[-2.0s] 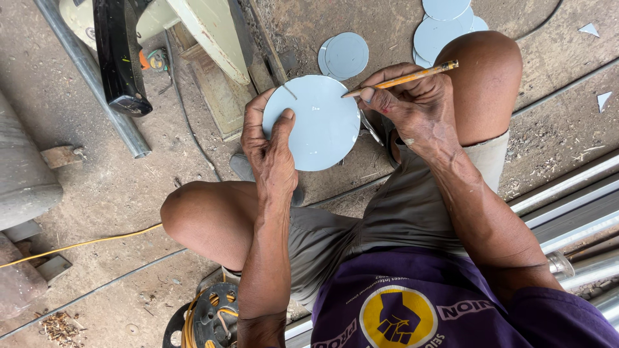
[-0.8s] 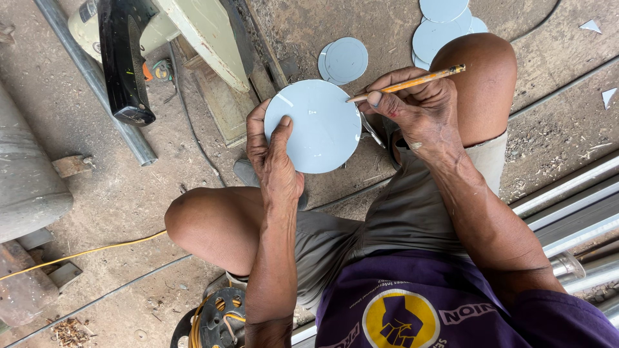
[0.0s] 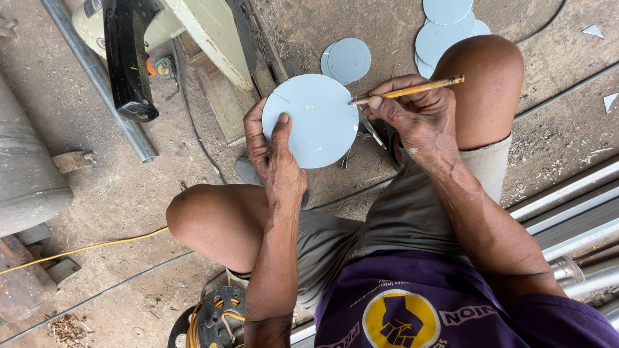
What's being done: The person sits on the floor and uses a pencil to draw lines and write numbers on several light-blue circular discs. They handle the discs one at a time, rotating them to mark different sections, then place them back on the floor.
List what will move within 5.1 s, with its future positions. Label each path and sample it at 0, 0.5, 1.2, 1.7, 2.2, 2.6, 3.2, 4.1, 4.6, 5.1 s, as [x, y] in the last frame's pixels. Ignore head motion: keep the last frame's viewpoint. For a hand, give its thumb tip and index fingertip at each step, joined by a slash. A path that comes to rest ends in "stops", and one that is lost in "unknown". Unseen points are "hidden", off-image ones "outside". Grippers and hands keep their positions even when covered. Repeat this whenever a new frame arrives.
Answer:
large light-blue disc: [310, 121] [309, 122] [312, 121] [313, 120] [312, 107] [339, 138] [354, 152] [353, 150] [329, 86] [322, 81]
yellow pencil: [406, 91] [399, 91] [399, 96] [403, 96] [415, 88] [415, 69] [391, 72] [358, 77] [440, 19] [427, 32]
left hand: [284, 118]/[273, 103] [284, 119]/[274, 104] [287, 122]/[276, 108] [286, 122]/[275, 108] [297, 119]/[273, 101] [335, 127]/[319, 113] [336, 126]/[329, 122] [336, 115]/[333, 131] [303, 113]/[293, 97] [298, 115]/[286, 88]
right hand: [375, 102]/[375, 94] [366, 101]/[367, 92] [367, 105]/[368, 96] [372, 104]/[372, 97] [385, 97]/[387, 90] [380, 85]/[383, 75] [373, 94]/[370, 105] [362, 76]/[359, 84] [402, 21]/[402, 22] [389, 38]/[389, 33]

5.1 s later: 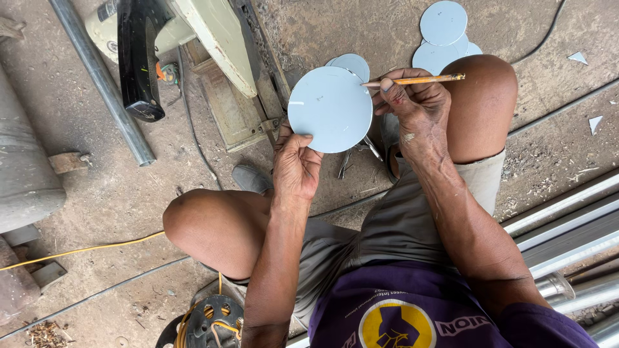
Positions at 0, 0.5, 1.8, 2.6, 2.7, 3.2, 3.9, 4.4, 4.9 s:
large light-blue disc: [330, 109] [330, 111] [318, 122] [360, 135] [374, 132] [335, 115] [310, 103] [332, 110] [342, 124]
yellow pencil: [413, 80] [413, 80] [420, 82] [420, 71] [436, 58] [452, 64] [422, 92] [462, 48] [439, 55]
left hand: [308, 136]/[300, 113] [312, 139]/[300, 116] [291, 125]/[290, 114] [304, 133]/[357, 145] [331, 145]/[371, 158] [312, 129]/[324, 116] [293, 125]/[298, 107] [309, 121]/[317, 114] [319, 129]/[327, 135]
right hand: [384, 83]/[384, 78] [385, 84]/[385, 79] [390, 86]/[390, 82] [386, 74]/[388, 68] [401, 66]/[400, 64] [423, 65]/[420, 59] [391, 95]/[391, 89] [424, 58]/[423, 52] [403, 71]/[404, 63]

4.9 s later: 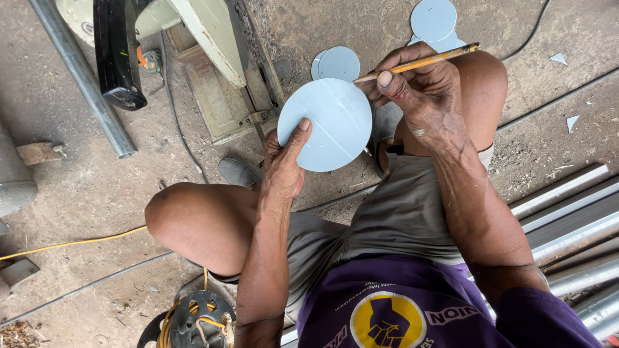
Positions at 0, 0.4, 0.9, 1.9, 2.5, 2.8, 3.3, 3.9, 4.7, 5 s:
large light-blue disc: [325, 125] [325, 128] [324, 130] [323, 128] [322, 125] [319, 123] [312, 116] [307, 114] [299, 107] [302, 111]
yellow pencil: [417, 64] [415, 69] [410, 79] [415, 91] [412, 92] [410, 88] [405, 93] [401, 96] [398, 102] [405, 91]
left hand: [303, 130]/[311, 135] [305, 130]/[311, 139] [303, 132]/[309, 138] [299, 131]/[307, 142] [296, 127]/[305, 134] [294, 127]/[305, 135] [286, 124]/[298, 127] [279, 123]/[293, 128] [271, 124]/[285, 120] [273, 125]/[286, 126]
right hand: [383, 78]/[384, 70] [381, 84]/[382, 77] [380, 97]/[379, 88] [383, 105]/[385, 96] [381, 104]/[384, 96] [378, 102]/[380, 94] [373, 105]/[374, 96] [368, 106]/[370, 98] [365, 110]/[365, 101] [371, 102]/[370, 92]

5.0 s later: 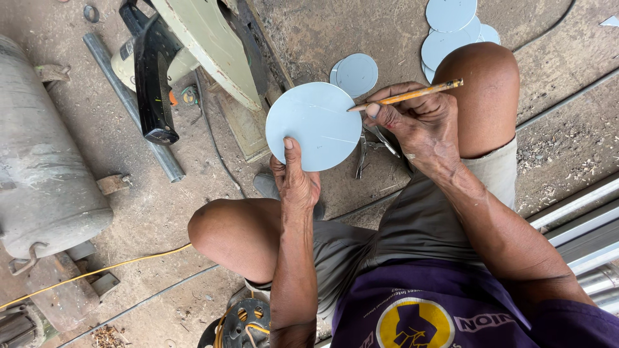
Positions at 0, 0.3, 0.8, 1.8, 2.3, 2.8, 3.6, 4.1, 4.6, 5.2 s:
large light-blue disc: [313, 127] [317, 127] [310, 121] [313, 127] [316, 125] [319, 113] [324, 99] [329, 99] stops
yellow pencil: [405, 97] [407, 97] [411, 103] hidden hidden [466, 111] [431, 54] [432, 47] [439, 42] [428, 51]
left hand: [287, 143]/[300, 142] [291, 144]/[302, 142] [286, 145]/[297, 137] [282, 153]/[291, 137] [286, 149]/[296, 133] [291, 134]/[301, 122] [299, 119]/[314, 111] [303, 120]/[322, 115] [305, 117]/[324, 114] [313, 114]/[322, 110]
right hand: [372, 112]/[371, 103] [375, 111]/[374, 104] [382, 117]/[380, 113] outside [459, 347]/[456, 336] [425, 150]/[408, 129] [405, 69]/[406, 55] [416, 62]/[412, 54] [425, 49]/[423, 50] [396, 58]/[408, 55]

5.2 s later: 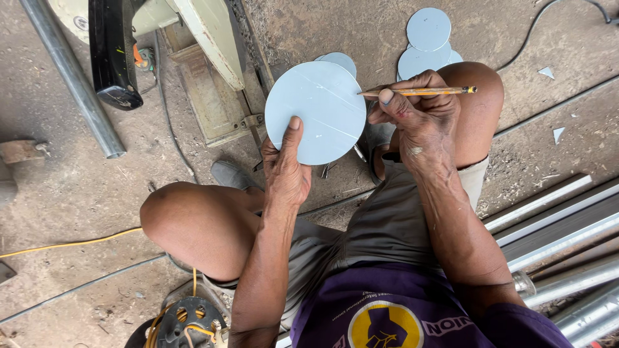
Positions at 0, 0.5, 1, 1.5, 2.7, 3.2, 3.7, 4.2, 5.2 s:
large light-blue disc: [315, 113] [320, 118] [318, 111] [317, 110] [303, 104] [313, 105] [317, 106] stops
yellow pencil: [417, 92] [421, 92] [418, 86] [414, 87] [402, 95] [414, 86] [417, 80] [421, 79] [417, 85]
left hand: [295, 128]/[304, 125] [312, 136]/[302, 126] [310, 130]/[302, 120] [309, 129]/[301, 118] [297, 121]/[286, 109] [302, 125]/[294, 113] [309, 129]/[298, 113] [312, 131]/[302, 120] [311, 129]/[302, 116]
right hand: [388, 92]/[397, 91] [386, 95]/[398, 92] [382, 90]/[392, 87] [379, 92]/[386, 89] [368, 99]/[376, 95] [379, 90]/[385, 87] [382, 86]/[388, 81] [385, 85]/[391, 80] [382, 91]/[387, 86]

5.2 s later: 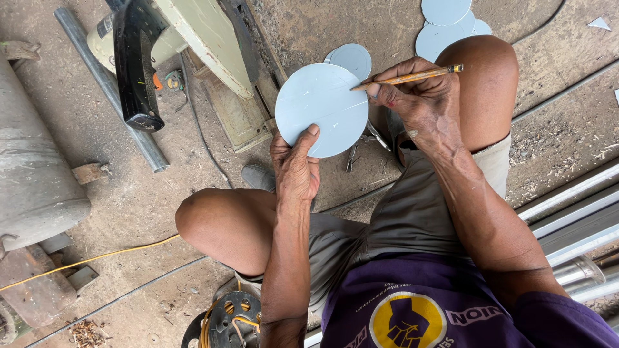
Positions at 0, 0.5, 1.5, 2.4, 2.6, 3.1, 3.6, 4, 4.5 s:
large light-blue disc: [321, 110] [317, 108] [314, 107] [305, 105] [306, 104] [302, 103] [304, 103] [305, 103] [300, 100]
yellow pencil: [407, 78] [402, 81] [401, 86] [392, 93] [392, 89] [390, 90] [391, 88] [391, 89] [386, 92]
left hand: [313, 132]/[305, 121] [310, 130]/[302, 119] [307, 128]/[299, 116] [300, 126]/[289, 114] [301, 126]/[291, 114] [297, 125]/[288, 110] [285, 122]/[290, 110] [291, 121]/[286, 106] [288, 120]/[284, 106]
right hand: [373, 89]/[378, 83] [368, 93]/[373, 85] [366, 95]/[373, 89] [361, 100]/[366, 94] [361, 98]/[367, 93] [357, 99]/[362, 94] [359, 97]/[364, 91] [359, 98]/[364, 92] [355, 100]/[360, 95]

